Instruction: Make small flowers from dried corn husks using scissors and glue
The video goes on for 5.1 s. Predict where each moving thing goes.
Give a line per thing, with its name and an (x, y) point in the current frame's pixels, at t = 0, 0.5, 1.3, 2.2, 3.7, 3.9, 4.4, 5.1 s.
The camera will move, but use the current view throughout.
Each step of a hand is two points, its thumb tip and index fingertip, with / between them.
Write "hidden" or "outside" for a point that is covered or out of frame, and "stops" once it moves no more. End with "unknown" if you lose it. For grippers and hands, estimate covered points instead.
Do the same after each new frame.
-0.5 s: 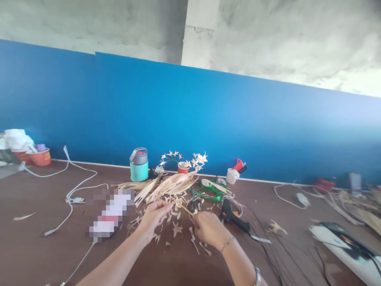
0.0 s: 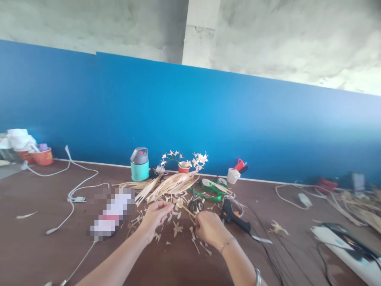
small dried corn husk piece: (173, 205) (178, 213) (178, 217) (181, 219) (181, 217) (181, 217) (182, 218) (182, 222)
left hand: (174, 204)/(172, 211) (177, 208)/(177, 211) (179, 211)/(178, 218) (184, 223)/(181, 227) (183, 223)/(179, 227) (183, 223)/(180, 228) (181, 225)/(181, 229) (180, 229)/(181, 231)
right hand: (202, 228)/(198, 228) (185, 220)/(186, 220) (181, 230)/(180, 231) (182, 216)/(184, 220) (182, 215)/(185, 221) (182, 216)/(185, 221) (182, 217)/(184, 221) (183, 220)/(185, 222)

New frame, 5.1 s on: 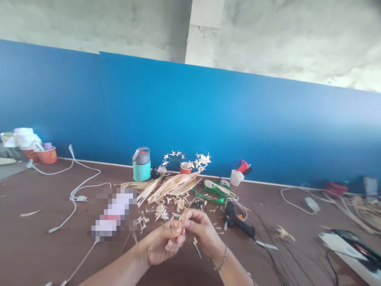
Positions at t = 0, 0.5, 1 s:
small dried corn husk piece: (183, 225) (184, 219) (184, 216)
left hand: (182, 232)/(182, 234) (186, 220)/(181, 226) (188, 219)/(183, 225)
right hand: (184, 223)/(186, 225) (184, 215)/(187, 221) (184, 213)/(186, 220)

